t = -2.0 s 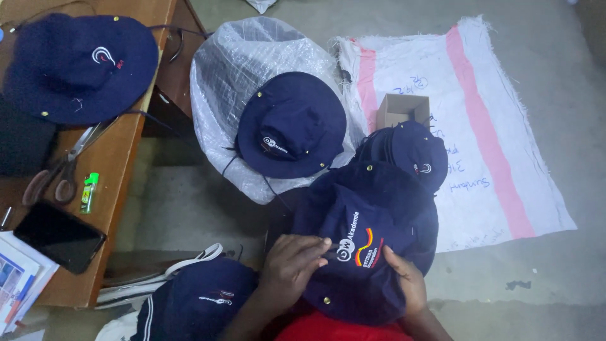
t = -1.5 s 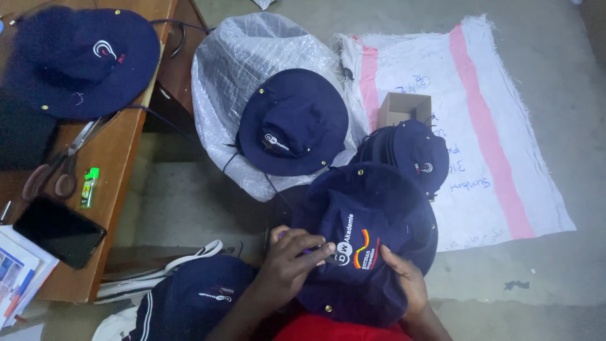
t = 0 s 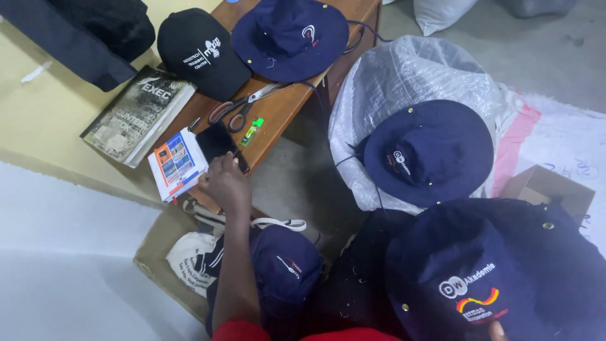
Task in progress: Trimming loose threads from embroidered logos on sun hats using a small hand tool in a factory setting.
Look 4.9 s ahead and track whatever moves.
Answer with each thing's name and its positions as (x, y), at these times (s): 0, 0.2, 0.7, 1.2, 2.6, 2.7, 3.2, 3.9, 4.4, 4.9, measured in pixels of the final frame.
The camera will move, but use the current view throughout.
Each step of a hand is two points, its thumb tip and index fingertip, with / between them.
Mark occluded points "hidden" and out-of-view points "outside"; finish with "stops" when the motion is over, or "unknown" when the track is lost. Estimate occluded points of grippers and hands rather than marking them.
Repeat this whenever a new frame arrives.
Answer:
navy sun hat with embroidered logos: (461, 279) (457, 276) (445, 268) (484, 270) (510, 275) (514, 277) (521, 284) (534, 283) (507, 281) (505, 283)
green lighter: (252, 132) (252, 132) (226, 134) (409, 247) (444, 298) (447, 295) (451, 290) (452, 292) (465, 297) (468, 297)
left hand: (234, 163)/(233, 155) (221, 164)/(222, 155) (221, 143)/(222, 142) (402, 263)/(416, 260) (442, 280)/(429, 304) (442, 277)/(430, 302) (443, 271)/(432, 298) (447, 276)/(436, 298) (453, 280)/(432, 297) (455, 282)/(435, 296)

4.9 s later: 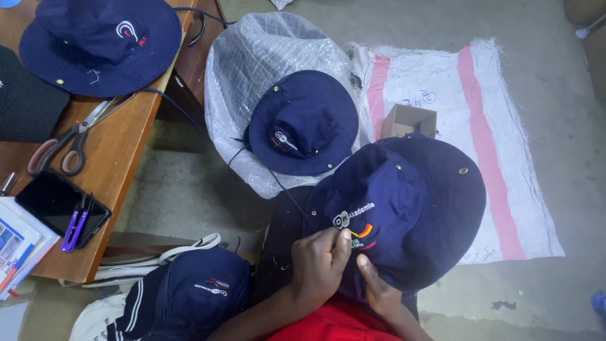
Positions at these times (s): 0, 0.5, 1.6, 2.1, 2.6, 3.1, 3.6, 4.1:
navy sun hat with embroidered logos: (393, 216) (394, 214) (396, 214) (399, 214) (403, 216) (405, 218) (400, 214) (400, 215)
green lighter: (352, 244) (356, 248) (344, 244) (343, 243) (347, 244) (352, 243) (344, 240) (336, 236)
left hand: (346, 233)/(336, 251) (351, 235)/(344, 252) (342, 230)/(332, 250) (337, 227)/(334, 251) (341, 230)/(332, 253) (345, 225)/(337, 248) (336, 214)/(330, 237) (333, 212)/(326, 235)
right hand: (363, 255)/(366, 236) (354, 259)/(352, 245) (363, 276)/(357, 259) (356, 273)/(356, 251) (370, 266)/(357, 262) (367, 274)/(360, 267) (369, 269)/(361, 260) (362, 280)/(361, 258)

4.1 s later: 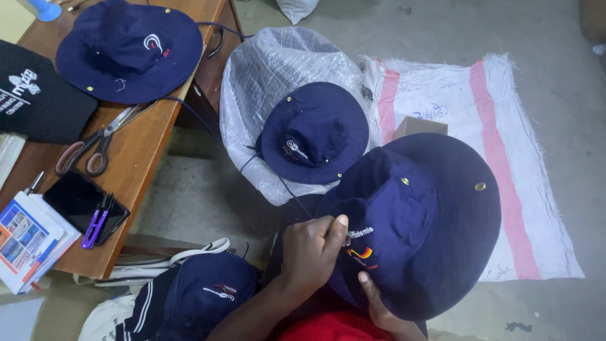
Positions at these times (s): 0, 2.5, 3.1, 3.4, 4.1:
navy sun hat with embroidered logos: (409, 225) (362, 251) (375, 251) stops
purple thread snips: (98, 222) (115, 201) (332, 250) (335, 252) (335, 254)
green lighter: (345, 241) (139, 161) stops
left hand: (342, 218)/(335, 240) (118, 220)/(114, 212) (338, 271)/(354, 252) stops
right hand: (369, 289)/(369, 267) (374, 333)/(364, 306) (386, 263)/(367, 252) (388, 264)/(374, 251) (385, 262)/(378, 241)

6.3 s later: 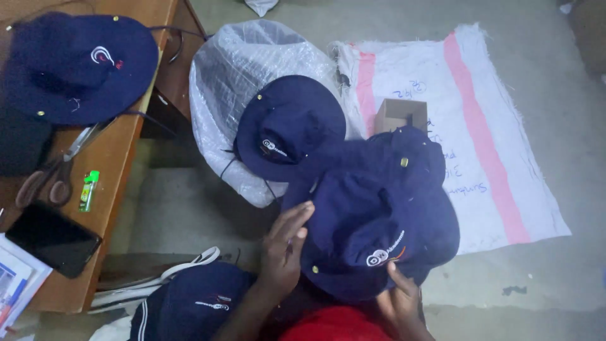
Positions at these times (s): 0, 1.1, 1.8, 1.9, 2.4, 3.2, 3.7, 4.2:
navy sun hat with embroidered logos: (371, 220) (363, 231) (369, 232) (359, 198) (360, 223) (356, 234) stops
purple thread snips: hidden (362, 286) (293, 219) (269, 205) (292, 222) (322, 251) (319, 259) (318, 260)
left hand: (302, 228)/(313, 208) (354, 261)/(383, 246) (319, 211)/(294, 223) (297, 193)/(286, 206) (315, 215)/(304, 225) (336, 260)/(341, 237) (335, 262)/(339, 248) (334, 261)/(339, 246)

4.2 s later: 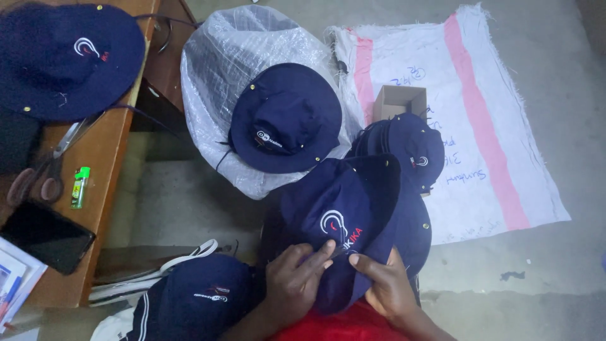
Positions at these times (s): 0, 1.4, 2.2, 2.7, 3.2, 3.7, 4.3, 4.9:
left hand: (327, 257)/(331, 242) (322, 259)/(325, 239) (320, 257)/(326, 243) (316, 261)/(325, 243) stops
right hand: (349, 256)/(351, 225) (355, 253)/(350, 224) (365, 245)/(352, 225) (364, 247)/(352, 239) (359, 249)/(352, 226) (351, 252)/(348, 233) (348, 253)/(343, 235) (353, 252)/(350, 231)

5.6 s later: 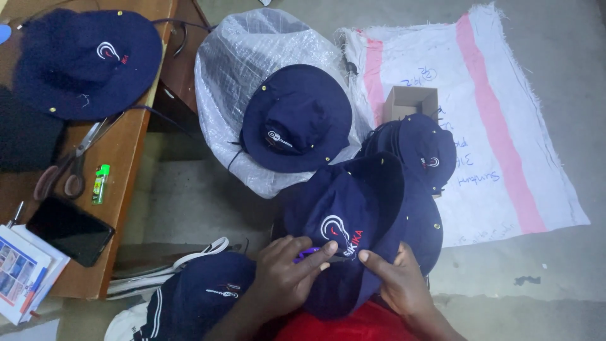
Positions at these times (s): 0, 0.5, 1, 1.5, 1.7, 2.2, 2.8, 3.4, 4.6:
purple thread snips: (312, 253) (312, 253) (315, 251) (313, 251) (317, 252) (315, 252) (321, 260) (303, 248) (301, 237)
left hand: (327, 261)/(334, 246) (326, 264)/(335, 247) (329, 261)/(334, 243) (323, 258)/(329, 244) (329, 257)/(336, 246) (326, 257)/(333, 244) (334, 264)/(342, 252) (321, 250)/(321, 232) (308, 244)/(327, 236)
right hand: (359, 252)/(358, 230) (359, 252)/(358, 233) (357, 252)/(355, 240) (357, 250)/(357, 233) (355, 251)/(353, 231) (358, 252)/(363, 236) (359, 255)/(370, 237) (350, 273)/(350, 241) (356, 276)/(358, 241)

